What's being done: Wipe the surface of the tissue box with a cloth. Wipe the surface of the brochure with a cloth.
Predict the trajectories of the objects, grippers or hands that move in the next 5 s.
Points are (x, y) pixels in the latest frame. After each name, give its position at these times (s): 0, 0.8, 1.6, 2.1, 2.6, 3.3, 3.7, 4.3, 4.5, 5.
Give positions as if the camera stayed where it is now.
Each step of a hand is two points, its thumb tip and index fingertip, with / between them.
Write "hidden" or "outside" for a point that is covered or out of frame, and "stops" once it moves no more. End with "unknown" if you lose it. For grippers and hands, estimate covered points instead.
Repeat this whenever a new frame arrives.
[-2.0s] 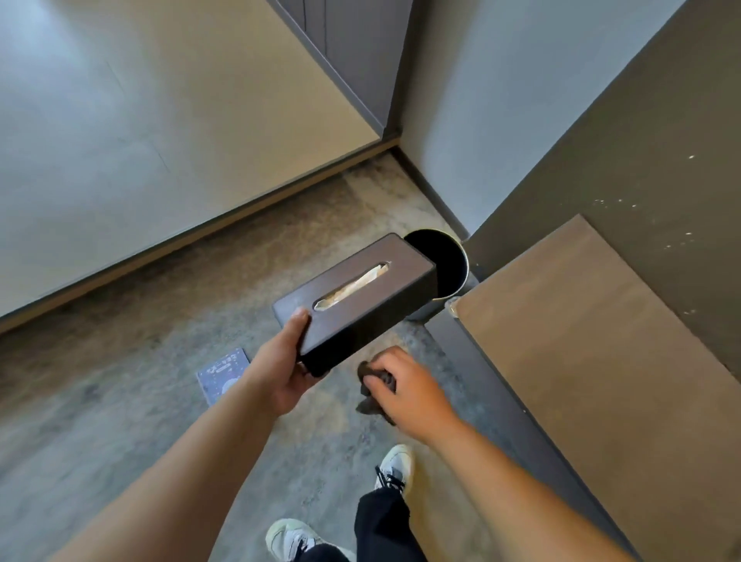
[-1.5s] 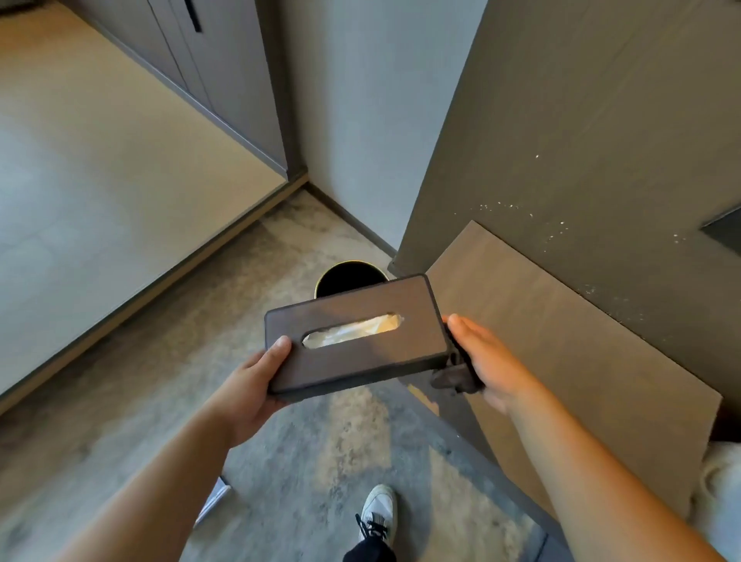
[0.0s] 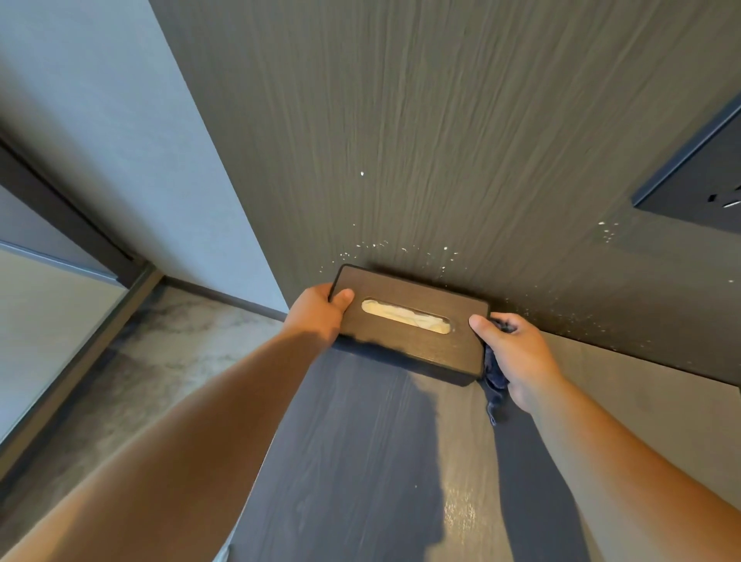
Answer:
dark gray cloth: (496, 377) (520, 397) outside outside outside outside outside outside outside outside
left hand: (347, 288)/(348, 299) (268, 342)/(276, 348) outside outside outside outside outside outside outside outside
right hand: (474, 315)/(477, 315) (505, 368)/(513, 361) outside outside outside outside outside outside outside outside

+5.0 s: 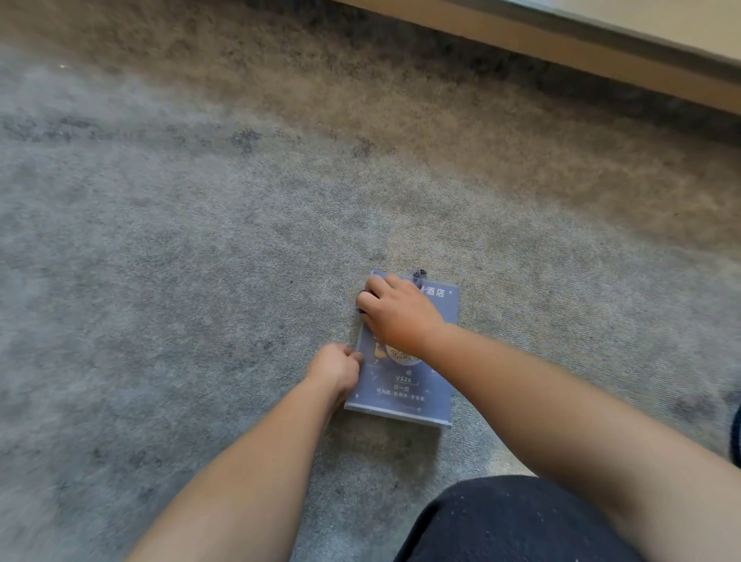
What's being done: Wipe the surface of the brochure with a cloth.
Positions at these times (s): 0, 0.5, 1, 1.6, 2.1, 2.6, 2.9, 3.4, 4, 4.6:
blue brochure in acrylic stand: (405, 357) (409, 350) (412, 348) (435, 379) (430, 373) (419, 360) (420, 362) (419, 361) (425, 362) (426, 362)
dark gray cloth: (417, 279) (458, 327) (355, 333) (488, 375) (483, 346) (398, 370) (479, 353) (452, 354) (411, 420) (401, 433)
left hand: (361, 356)/(362, 368) (360, 353)/(362, 368) (362, 359)/(362, 373) (380, 374)/(376, 384) (389, 395)/(398, 387) (387, 386)/(401, 377) (382, 383)/(393, 378) (382, 385)/(392, 381) stops
right hand: (372, 319)/(374, 310) (457, 341)/(463, 337) (364, 348)/(369, 344) (486, 393)/(489, 386) (475, 341)/(476, 339) (400, 388)/(402, 385) (481, 360)/(483, 357) (450, 370)/(451, 365) (413, 429)/(414, 427) (395, 419)/(401, 421)

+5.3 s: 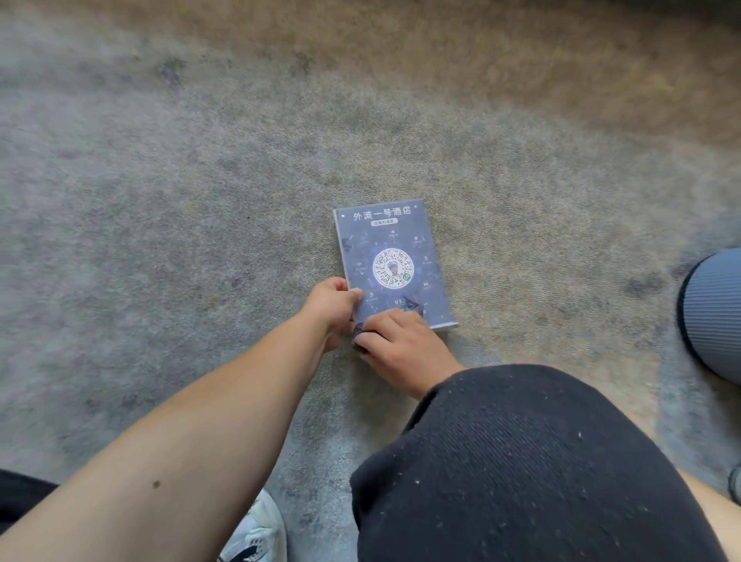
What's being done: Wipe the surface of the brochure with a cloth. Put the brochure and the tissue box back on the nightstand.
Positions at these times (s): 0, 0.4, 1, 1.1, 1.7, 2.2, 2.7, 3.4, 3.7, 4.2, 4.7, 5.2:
blue brochure in acrylic stand: (393, 269) (392, 269) (387, 264) (386, 265) (389, 267) (457, 197) hidden hidden hidden hidden hidden hidden
dark gray cloth: (364, 335) (454, 310) (461, 295) (462, 275) (474, 310) (551, 308) hidden hidden hidden hidden hidden hidden
left hand: (358, 291)/(358, 294) (357, 286)/(359, 288) (349, 278)/(354, 281) (347, 278)/(352, 281) (350, 281)/(355, 284) (376, 217)/(389, 217) unknown
right hand: (361, 346)/(363, 340) (454, 316)/(455, 315) (446, 265)/(443, 267) (454, 257)/(452, 260) (472, 302)/(472, 312) (504, 269)/(503, 275) unknown

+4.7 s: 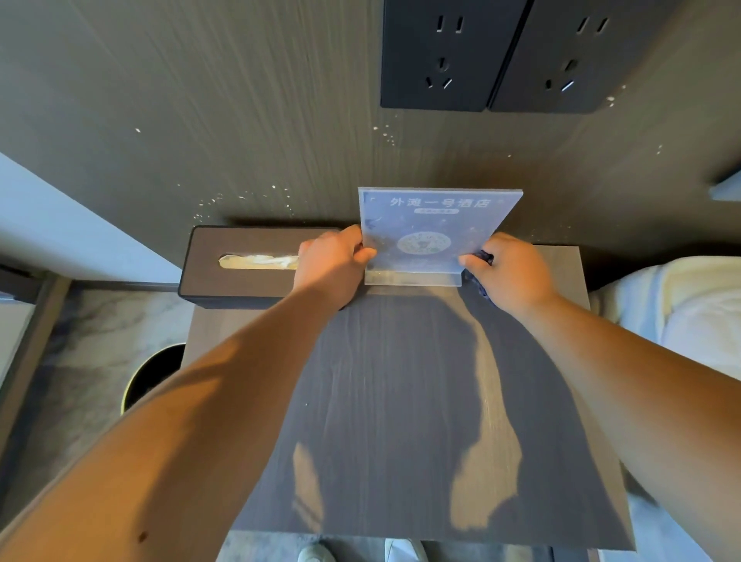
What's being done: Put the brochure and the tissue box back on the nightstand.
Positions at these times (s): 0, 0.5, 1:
dark gray cloth: (477, 272) (473, 282) (508, 306)
left hand: (363, 245)/(362, 252) (360, 249)/(360, 263) (335, 279)/(332, 269)
right hand: (464, 254)/(467, 262) (463, 259)/(468, 269) (494, 281)/(498, 288)

